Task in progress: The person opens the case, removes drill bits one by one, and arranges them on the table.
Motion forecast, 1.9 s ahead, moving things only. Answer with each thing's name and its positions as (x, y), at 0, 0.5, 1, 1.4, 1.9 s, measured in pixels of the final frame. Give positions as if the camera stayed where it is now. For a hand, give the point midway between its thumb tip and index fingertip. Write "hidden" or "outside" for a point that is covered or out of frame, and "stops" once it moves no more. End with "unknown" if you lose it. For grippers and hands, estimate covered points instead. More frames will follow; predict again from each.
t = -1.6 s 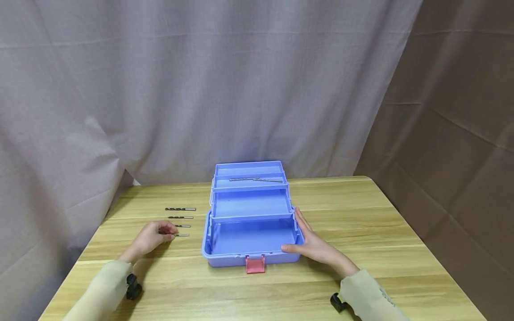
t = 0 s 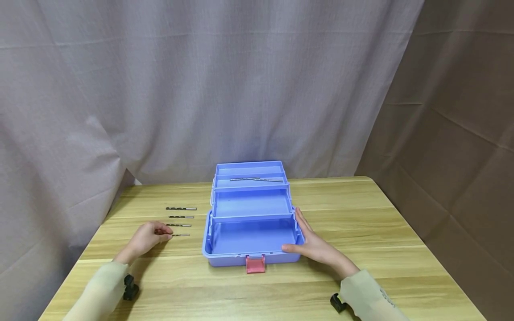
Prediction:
left hand: (182, 234) (180, 223) (182, 206) (197, 192) (219, 175)

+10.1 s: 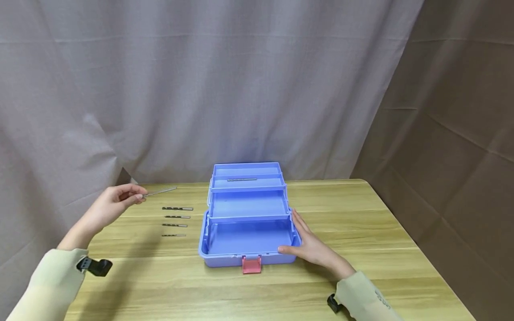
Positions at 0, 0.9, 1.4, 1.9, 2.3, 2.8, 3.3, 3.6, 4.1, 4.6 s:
long silver drill bit: (161, 192) (170, 224) (171, 236) (173, 244) stops
left hand: (155, 195) (167, 222) (170, 234) (171, 243) (170, 243) (170, 243) (172, 244) stops

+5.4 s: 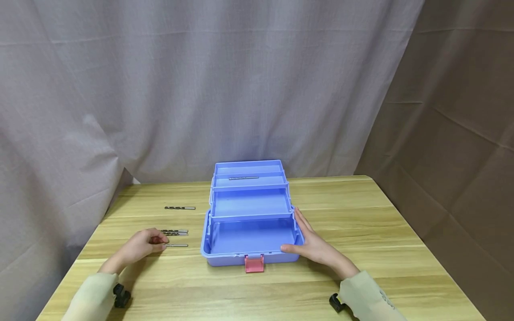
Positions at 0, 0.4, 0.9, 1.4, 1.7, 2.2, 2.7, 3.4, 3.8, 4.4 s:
small thin drill bit: (176, 235) hidden hidden hidden (180, 232) (180, 226) (179, 228) (180, 232) (180, 228) (182, 223)
long silver drill bit: (173, 245) (172, 245) (172, 245) (175, 239) (177, 235) (174, 239) stops
medium black drill bit: (175, 231) (174, 236) (174, 237) (175, 234) (178, 227) (180, 219) (179, 221) (180, 222) (183, 218) (185, 215)
slim black drill bit: (175, 234) (174, 239) (174, 240) (175, 237) (178, 230) (180, 222) (179, 224) (179, 225) (180, 224) (183, 220)
left hand: (178, 244) (177, 243) (177, 244) (179, 239) (183, 234) (178, 238) (180, 234) (189, 226) (190, 223) (191, 219)

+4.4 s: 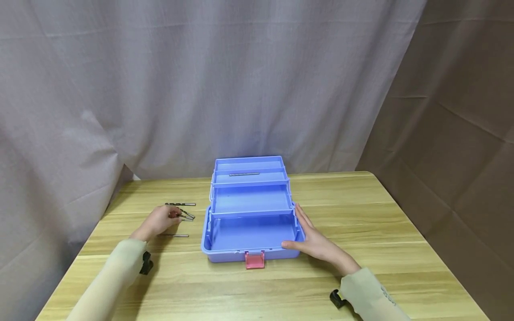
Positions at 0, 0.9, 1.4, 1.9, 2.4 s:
small thin drill bit: (182, 219) (181, 223) (181, 223) (180, 225) (177, 232)
left hand: (192, 216) (189, 217) (188, 217) (188, 209) (207, 178)

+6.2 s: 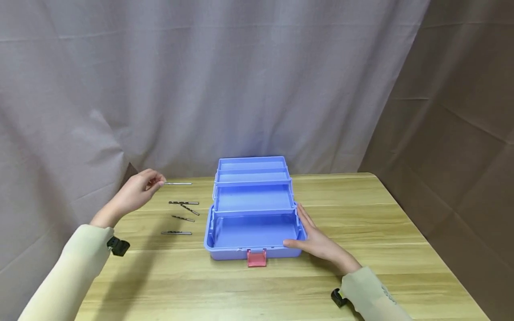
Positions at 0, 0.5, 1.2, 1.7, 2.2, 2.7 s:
long silver drill bit: (177, 184) (168, 207) (169, 248) (170, 257) stops
left hand: (173, 182) (165, 207) (168, 246) (171, 254) stops

